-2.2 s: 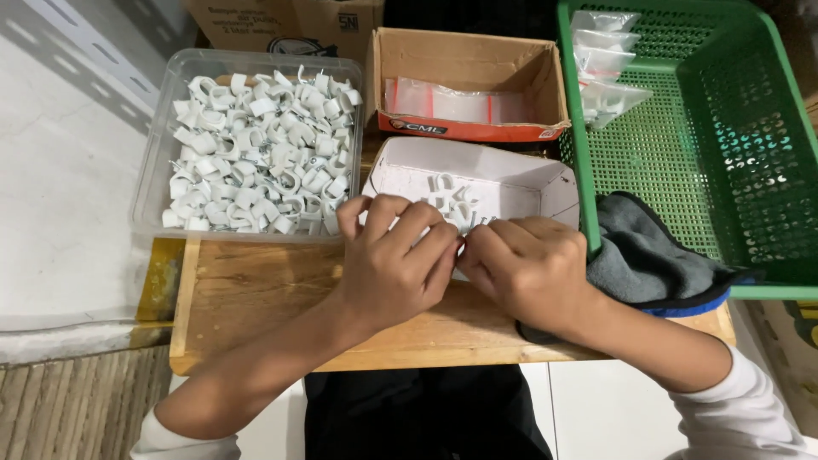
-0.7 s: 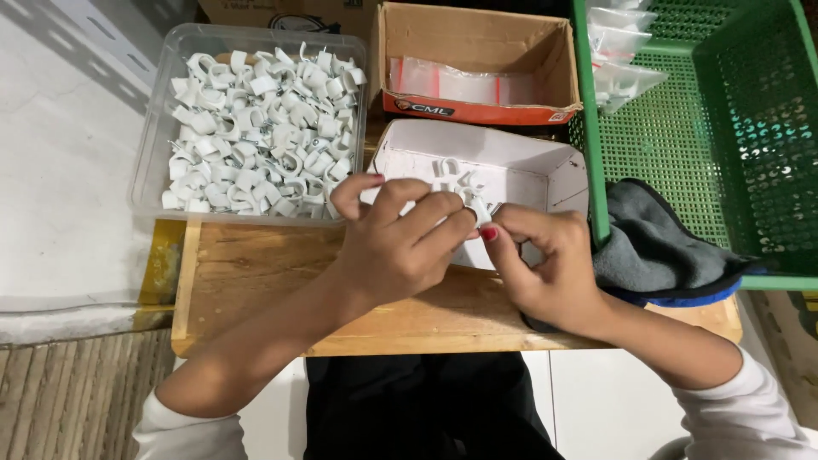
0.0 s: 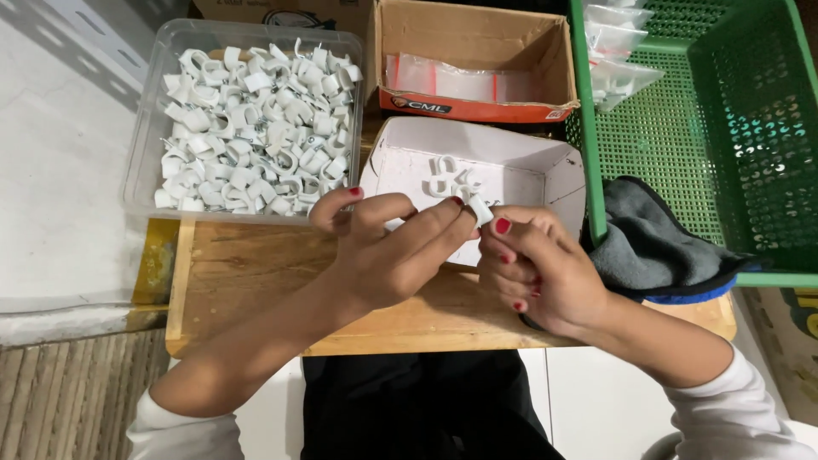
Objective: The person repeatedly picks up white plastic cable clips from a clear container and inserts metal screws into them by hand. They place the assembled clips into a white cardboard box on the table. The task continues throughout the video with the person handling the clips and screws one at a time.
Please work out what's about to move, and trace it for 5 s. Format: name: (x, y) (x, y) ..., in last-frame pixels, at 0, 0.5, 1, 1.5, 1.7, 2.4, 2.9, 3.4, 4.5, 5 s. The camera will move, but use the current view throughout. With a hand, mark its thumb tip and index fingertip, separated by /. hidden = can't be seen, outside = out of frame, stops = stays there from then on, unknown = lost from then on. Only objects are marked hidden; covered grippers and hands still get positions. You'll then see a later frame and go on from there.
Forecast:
white plastic cable clip: (479, 210) (491, 235) (538, 228) (513, 205) (498, 207) (457, 202) hidden hidden hidden (463, 183)
thin metal screw: (493, 206) hidden hidden hidden (511, 184) hidden hidden hidden hidden hidden
left hand: (446, 214)/(461, 224) (485, 246)/(495, 220) (536, 227)/(539, 220) (523, 192)/(520, 189) (504, 200)/(497, 209) (451, 207)/(474, 189) (431, 219)/(428, 213) (431, 217)/(432, 210) (430, 215)/(424, 206) (445, 193)/(454, 181)
right hand: (493, 222)/(508, 259) (509, 244)/(515, 257) (547, 223)/(554, 255) (534, 187)/(553, 195) (526, 192)/(551, 201) (528, 193)/(545, 208) (509, 207)/(516, 205) (515, 222)/(502, 197) (495, 200)/(503, 192) (480, 201)/(493, 190)

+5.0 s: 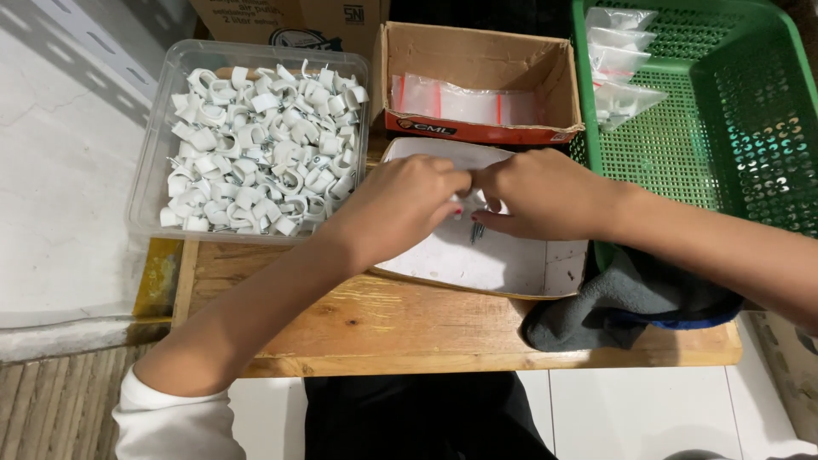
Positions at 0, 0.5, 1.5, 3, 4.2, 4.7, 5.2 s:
white plastic cable clip: (468, 199) (466, 157) hidden hidden hidden hidden hidden
white plastic cable clip: hidden hidden hidden hidden hidden (380, 188) (500, 234)
left hand: (450, 210)/(459, 197) (459, 156)/(444, 145) (396, 155)/(400, 158) (265, 135)/(271, 131) (273, 143)/(290, 120) (387, 191)/(381, 170) (502, 235)/(513, 232)
right hand: (484, 217)/(497, 207) (482, 171)/(469, 140) (492, 181)/(473, 183) (343, 150)/(317, 135) (332, 131)/(320, 137) (401, 183)/(400, 179) (527, 230)/(524, 224)

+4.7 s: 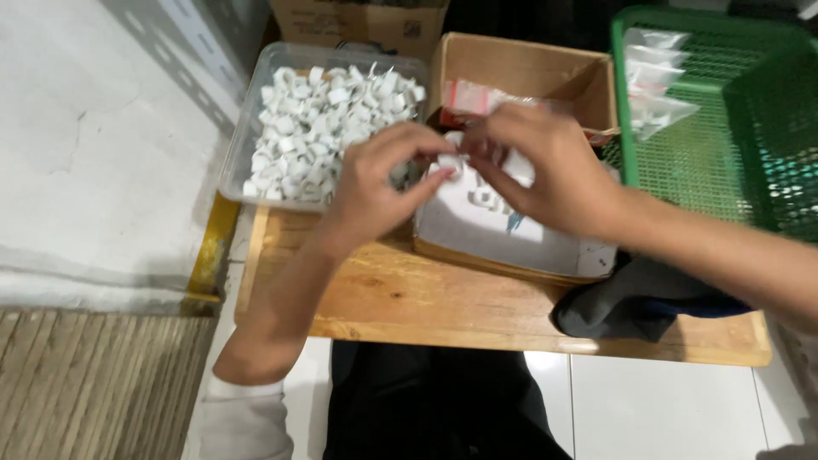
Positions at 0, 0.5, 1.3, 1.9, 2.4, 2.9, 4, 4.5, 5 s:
white plastic cable clip: (450, 164) (548, 214) (529, 212) (527, 212) stops
left hand: (454, 168)/(453, 149) (552, 212)/(563, 207) (528, 217)/(533, 206) (524, 215)/(528, 208) (524, 213)/(532, 203) (520, 214)/(531, 202) stops
right hand: (468, 160)/(469, 156) (571, 215)/(568, 210) (553, 219)/(542, 220) (550, 217)/(542, 215) (548, 219)/(545, 220) (551, 218)/(543, 218) stops

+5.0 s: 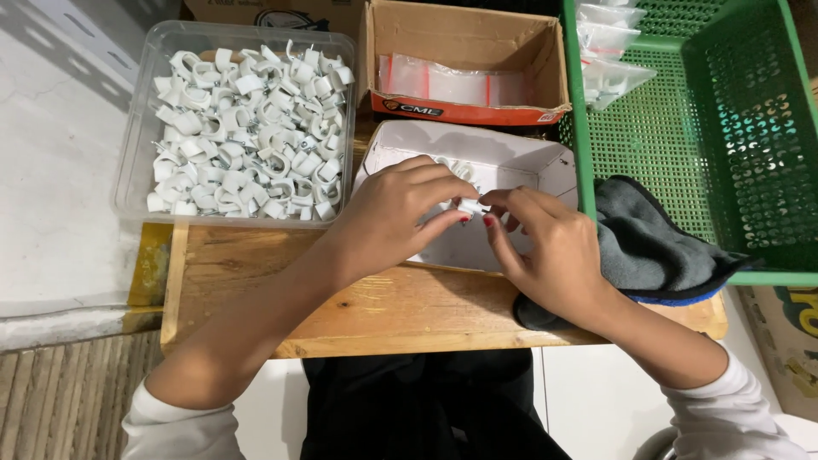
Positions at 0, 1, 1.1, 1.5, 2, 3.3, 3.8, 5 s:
right hand: (496, 213)/(489, 209) (493, 224)/(497, 219) (488, 218)/(493, 221) (491, 220)/(495, 222) (495, 218)/(494, 222) (496, 219)/(495, 219) (483, 229)/(498, 216) (496, 216)/(489, 216)

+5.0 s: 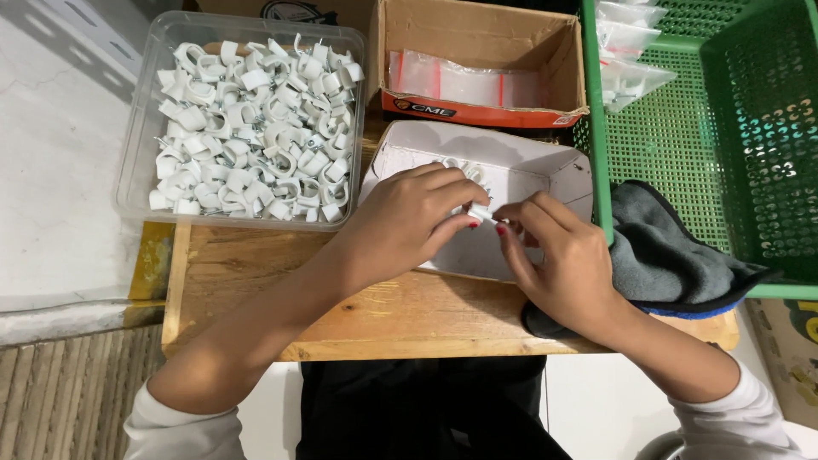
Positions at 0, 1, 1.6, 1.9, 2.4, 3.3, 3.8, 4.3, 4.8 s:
white plastic cable clip: (479, 213) (478, 212) (479, 217) (478, 216) (473, 206) (444, 190) (445, 187) stops
thin metal screw: (495, 221) (496, 221) (498, 228) (494, 224) (475, 218) (447, 209) stops
left hand: (474, 219)/(479, 207) (472, 219)/(477, 207) (473, 223)/(480, 208) (470, 221)/(477, 208) (464, 216)/(473, 202) (424, 199)/(424, 194) (403, 190)/(408, 196) (411, 178)/(419, 191) (393, 181)/(429, 178)
right hand: (508, 222)/(500, 222) (502, 224)/(498, 222) (500, 231)/(511, 231) (502, 226)/(502, 228) (508, 230)/(511, 236) (497, 230)/(497, 235) (512, 225)/(508, 236) (545, 240)/(541, 260) (655, 239)/(645, 231)

